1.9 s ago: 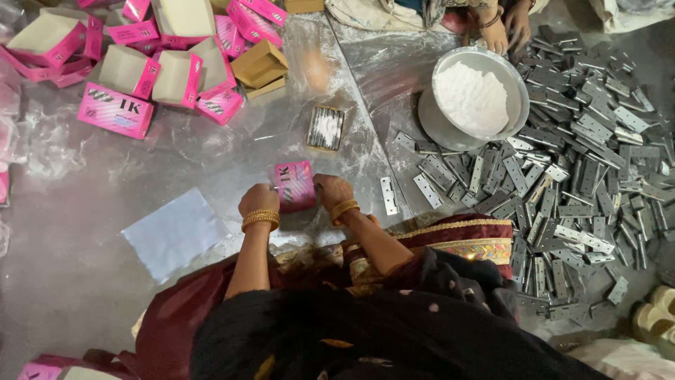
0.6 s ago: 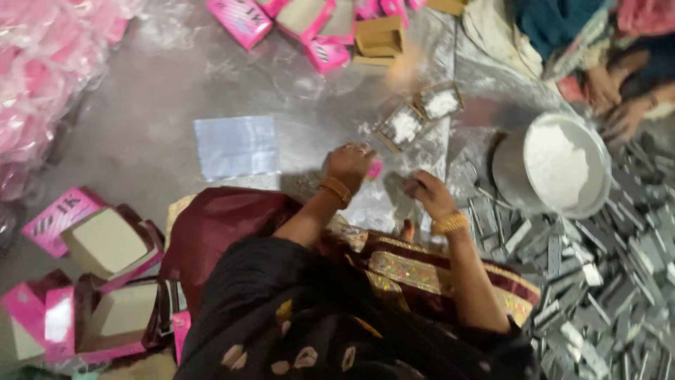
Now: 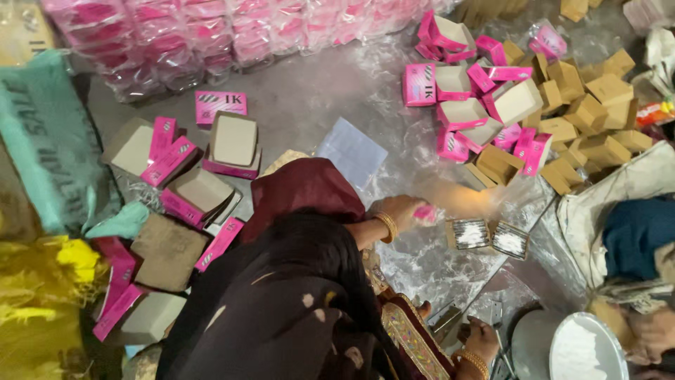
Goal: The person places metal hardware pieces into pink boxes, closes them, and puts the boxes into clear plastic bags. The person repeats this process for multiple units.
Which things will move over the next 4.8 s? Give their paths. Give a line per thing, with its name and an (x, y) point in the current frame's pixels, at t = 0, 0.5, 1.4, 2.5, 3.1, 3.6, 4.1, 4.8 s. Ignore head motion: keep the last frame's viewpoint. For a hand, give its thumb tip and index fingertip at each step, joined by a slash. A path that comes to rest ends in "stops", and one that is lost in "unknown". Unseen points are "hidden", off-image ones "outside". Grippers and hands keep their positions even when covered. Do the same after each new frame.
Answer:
pink IK box in clear bag: (424, 213) (370, 125) (280, 123) stops
cardboard tray of powdered hinges: (469, 233) (469, 233) (469, 233) (442, 236) (456, 245) stops
left hand: (422, 221)/(425, 211) (371, 125)/(356, 110) (372, 165)/(369, 160) (377, 192)/(372, 189) (387, 197)/(382, 189) (387, 200)/(381, 193) stops
right hand: (475, 316)/(469, 312) (477, 297)/(470, 294) (441, 304)/(444, 299) (421, 258)/(460, 241) (493, 348)/(512, 352) (492, 339)/(501, 338) (461, 252)/(468, 257) (475, 270)/(479, 276)

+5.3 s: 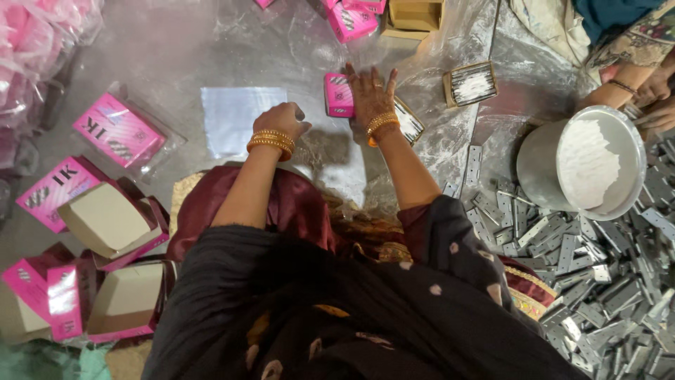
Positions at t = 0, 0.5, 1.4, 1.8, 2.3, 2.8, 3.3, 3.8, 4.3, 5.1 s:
cardboard tray of powdered hinges: (407, 123) (407, 123) (392, 101) hidden hidden hidden hidden hidden hidden hidden
pink IK box: (341, 95) (351, 73) (407, 120) (403, 102) (397, 101) (396, 100) (389, 101) (389, 108) (382, 110) (384, 111)
left hand: (310, 127)/(300, 118) (316, 125)/(308, 118) (384, 112)/(379, 98) (380, 105)/(368, 97) (375, 102)/(361, 93) (372, 99)/(370, 96) (370, 98)/(365, 90) (370, 99)/(375, 99) (370, 134)/(364, 122) (367, 125)/(363, 122)
right hand: (353, 115)/(355, 64) (358, 110)/(384, 67) (386, 151)/(434, 110) (372, 111)/(417, 65) (366, 114)/(405, 63) (368, 108)/(411, 59) (368, 114)/(406, 56) (371, 130)/(389, 68) (366, 142)/(386, 76) (365, 125)/(389, 80)

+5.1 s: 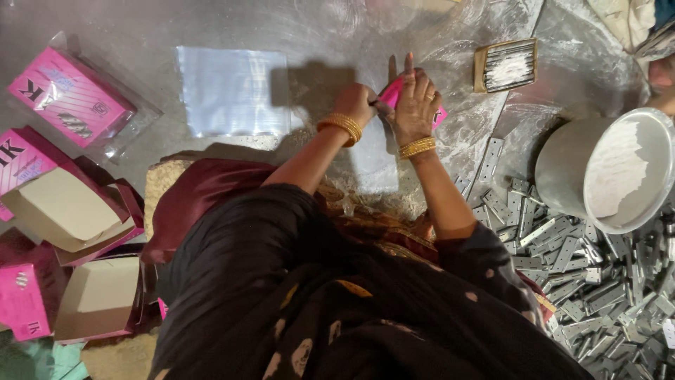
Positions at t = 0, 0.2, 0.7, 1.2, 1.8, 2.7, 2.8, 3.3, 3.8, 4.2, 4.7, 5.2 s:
pink IK box: (407, 102) (419, 101) (453, 117) (446, 121) (416, 101) (403, 136) stops
cardboard tray of powdered hinges: (506, 65) (506, 65) (498, 89) (467, 104) (428, 118) (428, 118) (428, 118) (428, 118) (425, 95) (427, 107) hidden hidden
pink IK box: hidden hidden hidden hidden hidden hidden hidden (447, 21) (450, 123) (446, 123) (435, 102) (429, 109)
empty brown cardboard tray: outside outside outside outside outside (531, 45) (491, 63) stops
empty brown cardboard tray: outside outside outside outside (440, 4) (432, 40) stops
left hand: (378, 107)/(375, 103) (369, 81)/(371, 68) (390, 127)/(420, 107) (388, 117)/(416, 94) (387, 104)/(395, 88) (404, 72)/(399, 53) (402, 74)/(399, 55) (400, 46)/(394, 41) (452, 124)/(446, 105) (422, 80)/(419, 80) (418, 81)/(413, 94) (408, 73)/(404, 80)
right hand: (377, 107)/(413, 62) (381, 104)/(403, 72) (502, 94)/(504, 46) (445, 113)/(489, 92) (462, 6)/outside (494, 42)/(517, 49) (455, 22)/(486, 12) (473, 68)/(467, 58) (425, 153)/(488, 129) (414, 150)/(477, 116) (409, 111)/(485, 60) (398, 119)/(442, 62)

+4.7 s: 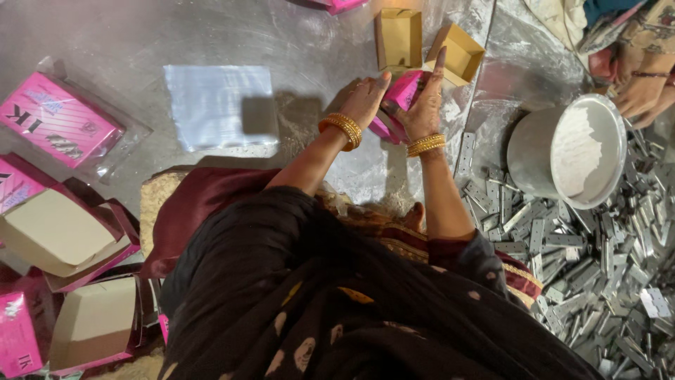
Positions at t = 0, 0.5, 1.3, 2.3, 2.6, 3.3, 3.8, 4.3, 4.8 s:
pink IK box: (406, 97) (401, 104) (392, 104) (348, 121) stops
clear plastic bag: hidden hidden hidden (203, 69) (204, 68) (266, 31) (414, 162) (398, 149) (377, 210)
left hand: (388, 75)/(384, 90) (378, 69)/(375, 77) (385, 118)/(364, 98) (229, 86)/(212, 69) (173, 74)/(152, 70) (281, 62)/(269, 65) (456, 154)/(434, 143) (411, 128)/(391, 133) (400, 181)/(375, 176)
right hand: (382, 106)/(448, 52) (372, 115)/(409, 56) (380, 104)/(394, 85) (394, 173)/(397, 161) (391, 173)/(392, 163) (414, 164)/(415, 147) (428, 154)/(434, 138) (414, 165)/(414, 149) (420, 174)/(414, 158)

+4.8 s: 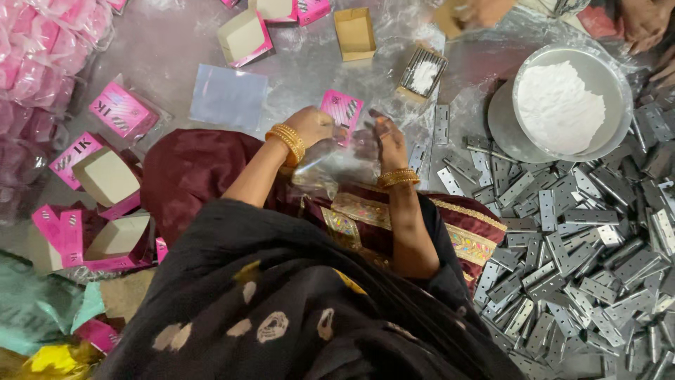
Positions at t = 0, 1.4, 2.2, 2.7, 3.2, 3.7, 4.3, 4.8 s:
pink IK box: (341, 114) (341, 114) (346, 125) (345, 123) (347, 116) (332, 116) (285, 97) (107, 112)
clear plastic bag: (337, 165) (337, 152) (318, 103) (320, 101) (351, 94) (322, 107) (270, 101) (107, 114)
left hand: (344, 131)/(329, 134) (325, 122)/(327, 125) (335, 84)/(333, 87) (318, 95)/(325, 96) (322, 117)/(323, 112) (311, 120)/(309, 121) (312, 110)/(306, 91) (162, 136)/(148, 120)
right hand: (375, 128)/(372, 117) (377, 119)/(369, 128) (379, 109)/(374, 112) (377, 110)/(372, 116) (360, 142)/(361, 142) (360, 129)/(359, 129) (363, 114)/(358, 117) (372, 132)/(366, 133)

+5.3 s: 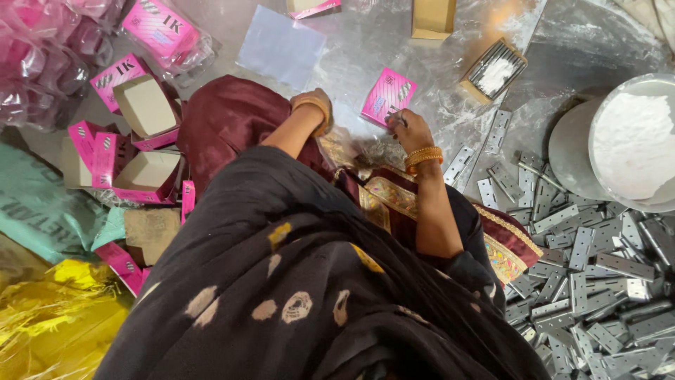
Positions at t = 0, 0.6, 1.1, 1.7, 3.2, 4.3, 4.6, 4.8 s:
clear plastic bag: (346, 127) (372, 118) (391, 89) (403, 76) (399, 110) (385, 102) (388, 80) (387, 84)
left hand: (329, 119)/(331, 116) (374, 86)/(371, 69) (382, 52)/(357, 34) (383, 64)/(380, 18) (371, 61)/(369, 69) (374, 71)/(376, 66) (367, 72)/(370, 65) (364, 80)/(364, 73)
right hand: (394, 122)/(390, 122) (403, 103)/(402, 96) (421, 96)/(419, 85) (444, 79)/(427, 75) (417, 100)/(409, 105) (419, 97)/(413, 103) (407, 102)/(400, 107) (405, 99)/(400, 106)

